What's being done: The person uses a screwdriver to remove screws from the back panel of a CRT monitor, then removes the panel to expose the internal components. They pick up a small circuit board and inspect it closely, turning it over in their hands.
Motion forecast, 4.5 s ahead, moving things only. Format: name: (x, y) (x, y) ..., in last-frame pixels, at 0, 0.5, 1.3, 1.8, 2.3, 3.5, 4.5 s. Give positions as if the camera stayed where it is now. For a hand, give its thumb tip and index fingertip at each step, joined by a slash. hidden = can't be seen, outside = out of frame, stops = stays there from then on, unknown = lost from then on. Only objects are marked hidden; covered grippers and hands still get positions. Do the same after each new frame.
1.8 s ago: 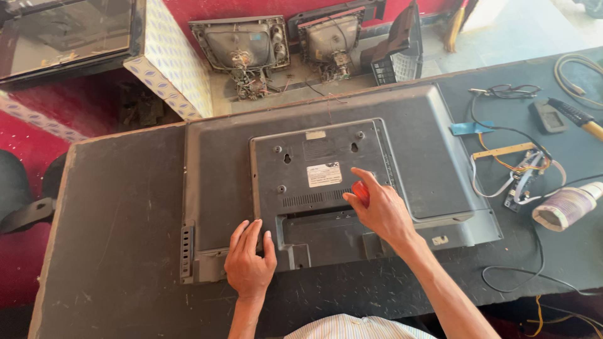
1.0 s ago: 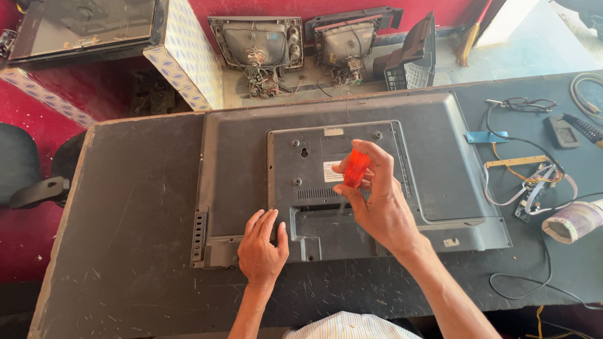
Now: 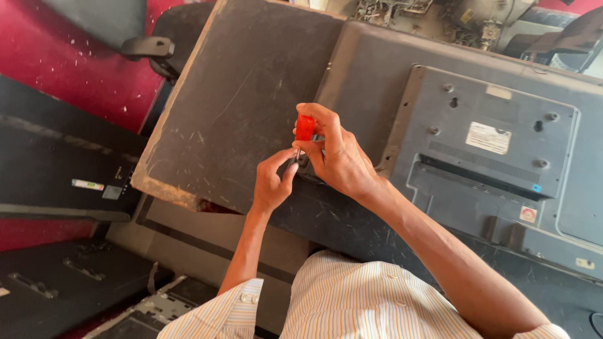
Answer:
red-handled screwdriver: (303, 132) (291, 127) (288, 125) (283, 127) (281, 129) (277, 135) (286, 132)
left hand: (294, 164)/(297, 149) (293, 156)/(296, 146) (293, 155)/(297, 147) (296, 150)/(294, 146) (293, 149)/(292, 145) (297, 156)/(290, 150) (287, 164)/(285, 161)
right hand: (296, 142)/(304, 104) (287, 135)/(292, 97) (266, 130)/(273, 99) (277, 132)/(261, 91) (277, 122)/(261, 89) (274, 130)/(251, 93) (267, 137)/(279, 111)

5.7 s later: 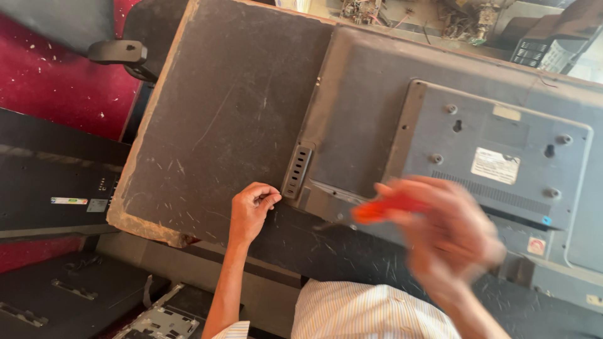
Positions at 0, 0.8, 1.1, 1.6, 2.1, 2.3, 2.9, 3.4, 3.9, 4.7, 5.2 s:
red-handled screwdriver: (377, 212) outside outside outside outside outside outside outside outside outside outside
left hand: (279, 196)/(278, 195) (345, 220)/(349, 182) (344, 218)/(344, 181) (467, 282)/(489, 239) (527, 271)/(544, 240) (486, 233)/(509, 211) (396, 244)/(412, 203) (385, 234)/(379, 196) (492, 286)/(519, 241) (526, 290)/(536, 256) (526, 291)/(538, 257)
right hand: (399, 205)/(402, 188) outside outside outside outside outside outside outside outside outside outside

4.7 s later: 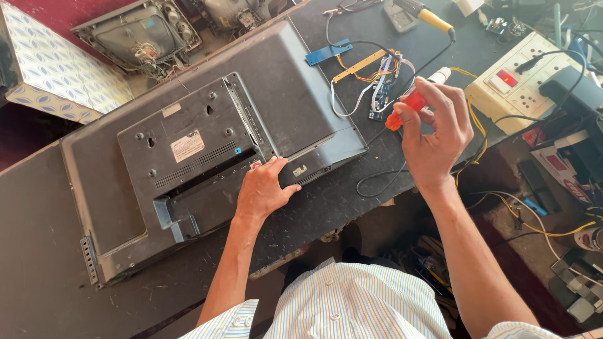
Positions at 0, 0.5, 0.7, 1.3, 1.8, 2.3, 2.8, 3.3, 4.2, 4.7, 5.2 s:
red-handled screwdriver: (402, 113) (405, 112) (404, 112) (401, 110) (399, 114) (398, 114) (376, 117) (383, 125) (393, 120) (397, 126) (414, 139)
left hand: (299, 189)/(284, 162) (300, 189)/(286, 162) (300, 189)/(286, 162) (299, 187)/(285, 159) (304, 187)/(288, 155) (303, 189)/(287, 158) (301, 189)/(287, 160) (364, 166)/(360, 159) (366, 161)/(367, 156) (367, 166)/(364, 155) (367, 167)/(363, 158)
right hand: (394, 93)/(416, 73) (398, 85)/(421, 67) (398, 88)/(420, 70) (397, 91)/(420, 75) (397, 96)/(418, 83) (388, 95)/(415, 83) (378, 111)/(371, 82) (378, 124)/(387, 85) (402, 114)/(406, 84) (399, 118)/(409, 96) (422, 135)/(435, 120)

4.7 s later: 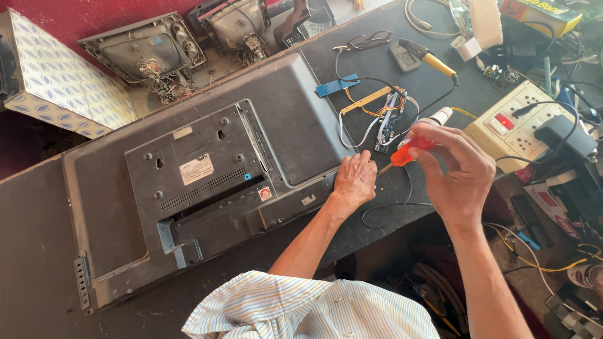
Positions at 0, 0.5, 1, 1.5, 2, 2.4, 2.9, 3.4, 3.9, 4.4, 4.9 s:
red-handled screwdriver: (406, 154) (427, 165) (513, 162) (469, 149) (465, 161) stops
dark plastic monitor back cover: (204, 188) (204, 188) (204, 188) (204, 188) (204, 188) (204, 188) (204, 188) (219, 182) (229, 183) (219, 186) (206, 177)
left hand: (372, 186)/(369, 175) (371, 186)/(368, 178) (373, 175)/(371, 172) (379, 181)/(377, 177) (379, 177)/(377, 176) (390, 171)/(378, 173) (94, 288)/(90, 294) (143, 294)/(115, 259) (138, 287)/(128, 264) (135, 274)/(129, 262) (133, 286)/(113, 250)
right hand: (407, 147)/(418, 127) (429, 163)/(441, 150) (516, 171)/(532, 177) (458, 177)/(467, 161) (453, 183)/(474, 167) (455, 186)/(478, 170) (331, 206)/(322, 158) (350, 204)/(340, 171) (362, 201)/(346, 174) (343, 205)/(329, 178) (336, 202)/(326, 166)

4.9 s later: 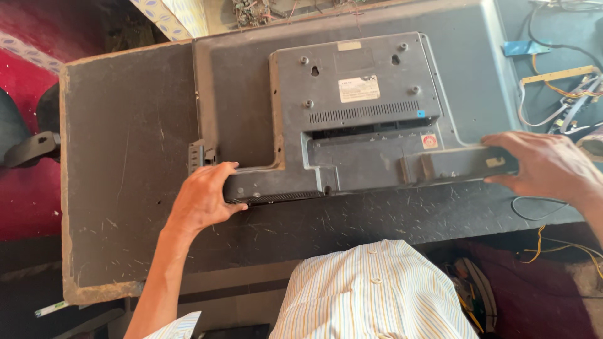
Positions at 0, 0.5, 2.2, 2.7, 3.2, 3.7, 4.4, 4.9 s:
dark plastic monitor back cover: (362, 115) (347, 33) (109, 130) (114, 123) (119, 115) stops
thin red and black wire: hidden hidden (373, 60) (373, 71) (396, 77) (387, 100) (400, 101) (407, 101)
left hand: (246, 209)/(236, 166) (202, 182)/(159, 150) (150, 234)/(113, 238) unknown
right hand: (486, 181)/(488, 140) (537, 89)/(563, 31) (448, 161)/(457, 141) (378, 79)/(383, 68) (399, 81)/(397, 77) (382, 141)/(376, 124) (412, 148)/(410, 137) (425, 141)/(422, 133)

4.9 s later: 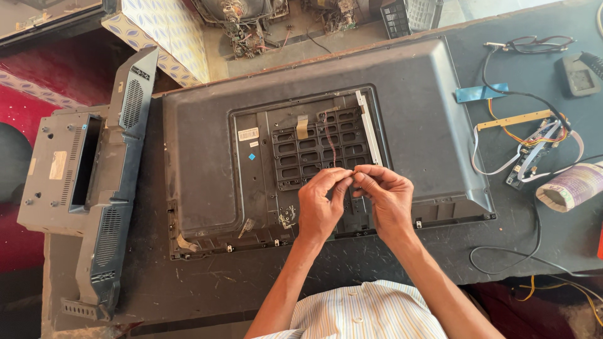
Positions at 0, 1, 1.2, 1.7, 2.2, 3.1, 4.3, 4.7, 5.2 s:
thin red and black wire: (331, 144) (316, 142) (313, 142) (309, 145) (330, 137) (343, 146) (351, 147) stops
small blue circuit board: (481, 92) (481, 92) (481, 92) (442, 88) (405, 156) (384, 174) (389, 161) (389, 158) (384, 157)
dark circuit board with ribbon cables: (537, 153) (537, 153) (537, 153) (537, 153) (490, 160) (507, 176) stops
left hand: (350, 179)/(349, 170) (317, 178)/(320, 180) (315, 176)/(317, 179) (306, 180)/(308, 182) (340, 173)/(343, 171) (366, 184)/(367, 184) (367, 185)/(369, 186) (366, 186)/(366, 185) (372, 188)/(370, 186)
right hand: (360, 175)/(358, 167) (436, 141)/(436, 129) (462, 117)/(455, 102) (446, 97)/(442, 83) (409, 145)/(405, 125) (388, 161)/(384, 142) (389, 151)/(388, 132) (387, 151)/(395, 128) (381, 152)/(384, 129)

